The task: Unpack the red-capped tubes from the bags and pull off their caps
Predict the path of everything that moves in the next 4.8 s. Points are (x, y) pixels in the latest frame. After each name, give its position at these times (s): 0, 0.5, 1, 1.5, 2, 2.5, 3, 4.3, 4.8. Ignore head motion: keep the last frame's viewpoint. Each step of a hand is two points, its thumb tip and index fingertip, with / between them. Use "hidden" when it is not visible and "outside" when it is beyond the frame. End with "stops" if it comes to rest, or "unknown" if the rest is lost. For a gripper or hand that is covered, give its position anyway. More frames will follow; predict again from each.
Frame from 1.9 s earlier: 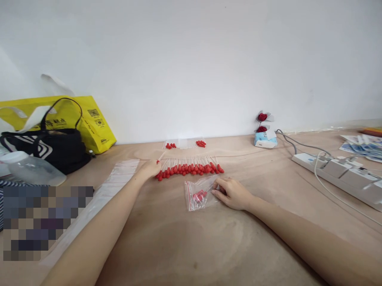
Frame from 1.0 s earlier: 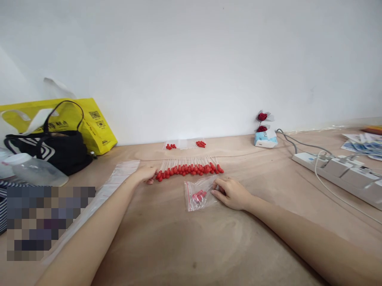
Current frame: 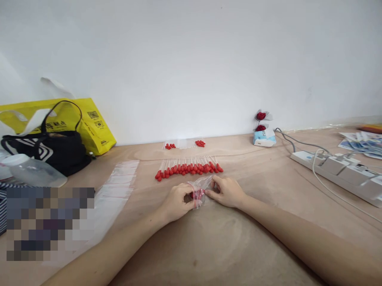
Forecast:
clear zip bag: (202, 191) (200, 193) (198, 193) (198, 194) (198, 193) (198, 193) (198, 192) (67, 240) (102, 215)
pile of clear zip bags: (112, 189) (112, 189) (112, 189) (112, 189) (112, 189) (112, 189) (112, 189) (112, 189) (118, 182)
bunch of red-capped tubes: (198, 195) (192, 195) (180, 198) (157, 212) (159, 165) (159, 168) hidden (159, 171) (159, 171)
left hand: (200, 201)/(202, 195) (191, 198)/(195, 198) (181, 204)/(180, 199) (163, 211)/(157, 211) (166, 166)/(161, 168) (168, 163)/(164, 164) unknown
right hand: (206, 192)/(213, 189) (207, 192)/(214, 190) (208, 193)/(214, 190) (208, 193)/(214, 191) (208, 193)/(214, 191) (208, 193)/(214, 191) (208, 193)/(213, 190) (207, 199)/(207, 195) unknown

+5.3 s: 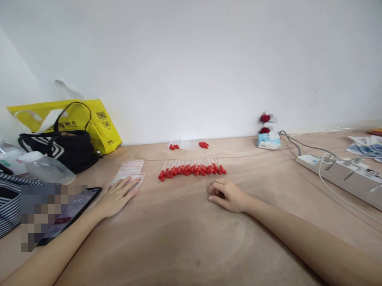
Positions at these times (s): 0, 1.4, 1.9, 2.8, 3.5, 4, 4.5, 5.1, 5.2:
clear glass tube: hidden hidden (199, 190) (192, 192) (195, 181) (189, 181) (189, 182) (190, 187) (190, 187)
red rubber cap: hidden (171, 174) (190, 193) (191, 194) (175, 189) (185, 188) (185, 190) (186, 186) (186, 186)
left hand: (133, 190)/(137, 179) (169, 166)/(167, 172) (184, 193)/(184, 196) (190, 193)/(193, 198) (178, 187)/(182, 181) (184, 193)/(184, 185) (185, 195)/(190, 188) (182, 191)/(187, 186) (182, 191)/(187, 186)
right hand: (211, 200)/(211, 196) (210, 209)/(204, 192) (206, 197)/(202, 183) (199, 193)/(198, 194) (206, 187)/(197, 182) (195, 193)/(191, 194) (196, 187)/(193, 183) (213, 174)/(208, 169) (212, 173)/(208, 170)

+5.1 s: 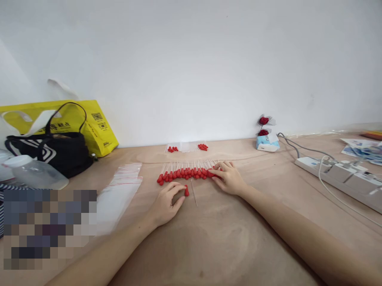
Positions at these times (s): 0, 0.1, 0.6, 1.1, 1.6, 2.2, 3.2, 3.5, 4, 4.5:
clear glass tube: hidden hidden (192, 175) (197, 190) (196, 192) (197, 196) (199, 185) (198, 183) (194, 189) (191, 192)
red rubber cap: (211, 174) (210, 173) (194, 188) (188, 192) (189, 192) (189, 195) (176, 187) (178, 188) (181, 189) (181, 189)
left hand: (182, 195)/(187, 190) (182, 196)/(187, 190) (193, 189)/(198, 195) (188, 193)/(190, 191) (191, 194)/(195, 189) (187, 196)/(195, 196) (176, 190)/(180, 183) (180, 192)/(178, 189) (177, 196)/(179, 190) (187, 198)/(189, 190)
right hand: (214, 177)/(209, 172) (213, 176)/(208, 173) (201, 196)/(195, 197) (202, 194)/(198, 188) (201, 193)/(196, 191) (200, 196)/(198, 196) (208, 191)/(199, 187) (204, 190)/(198, 191) (199, 197)/(192, 192) (215, 170)/(218, 170)

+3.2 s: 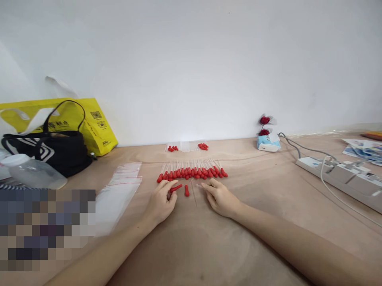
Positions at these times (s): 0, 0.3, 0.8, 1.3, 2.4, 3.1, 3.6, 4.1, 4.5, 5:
clear glass tube: (199, 185) (198, 184) (195, 189) (191, 193) stops
clear glass tube: hidden hidden hidden (218, 164) (192, 189) (191, 200) (191, 201) (186, 198) (184, 181) (189, 200)
red rubber cap: hidden hidden (224, 173) (223, 172) (203, 189) (197, 199) (198, 201) (205, 197) (207, 193) (210, 190)
left hand: (176, 190)/(180, 183) (180, 193)/(178, 190) (177, 196)/(179, 190) (187, 199)/(189, 191) (186, 195)/(188, 187) (188, 198)/(188, 201) (186, 198)/(189, 202) (183, 197)/(184, 199) (183, 183)/(184, 187) (193, 189)/(195, 184)
right hand: (208, 192)/(200, 187) (205, 190)/(199, 191) (199, 197)/(192, 193) (216, 170)/(218, 170) (208, 190)/(205, 188) (197, 200)/(198, 199) (200, 202)/(202, 203) (206, 199)/(206, 200) (206, 195)/(206, 195) (208, 191)/(209, 192)

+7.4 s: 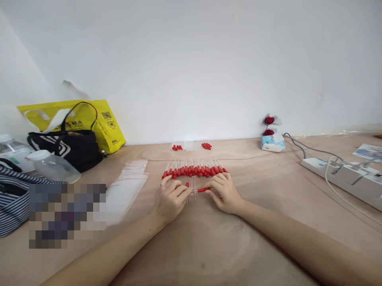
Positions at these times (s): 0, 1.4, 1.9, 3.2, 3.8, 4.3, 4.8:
clear glass tube: (193, 192) (196, 193) (192, 174) (190, 188) stops
red rubber cap: (203, 190) (208, 193) (215, 184) (173, 182) (171, 186) (169, 187) (169, 187)
clear glass tube: hidden hidden hidden hidden (222, 164) (224, 161) (199, 164)
red rubber cap: hidden hidden hidden hidden (227, 172) (227, 166) (207, 173)
left hand: (191, 192)/(195, 191) (188, 191)/(191, 193) (189, 179)/(191, 181) (180, 181)/(179, 181) (168, 188)/(163, 192) (165, 185)/(162, 188) (208, 175)/(211, 176)
right hand: (207, 191)/(206, 191) (209, 195)/(211, 198) (213, 187)/(211, 187) (213, 182)/(217, 176) (229, 167)/(229, 171) (229, 166)/(230, 172) (211, 177)/(211, 183)

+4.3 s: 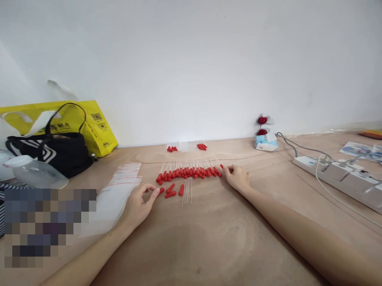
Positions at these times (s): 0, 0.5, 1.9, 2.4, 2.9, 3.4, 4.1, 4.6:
clear glass tube: (218, 162) (193, 167) (198, 197) (198, 183) (193, 186) (191, 186) (194, 191) (194, 191)
red rubber cap: (222, 167) (201, 176) (191, 197) (167, 183) (154, 191) (160, 197) stops
left hand: (158, 190)/(156, 192) (203, 177)/(206, 178) (185, 195)/(189, 199) (167, 186)/(170, 183) (156, 192)/(151, 192) (162, 193)/(158, 195) (158, 194)/(155, 197) (157, 188)/(152, 188)
right hand: (224, 167)/(225, 173) (206, 179)/(206, 185) (202, 196)/(201, 196) (208, 189)/(200, 184) (199, 191)/(192, 187) (193, 192)/(189, 191) (217, 172)/(218, 171) (218, 169)/(217, 172)

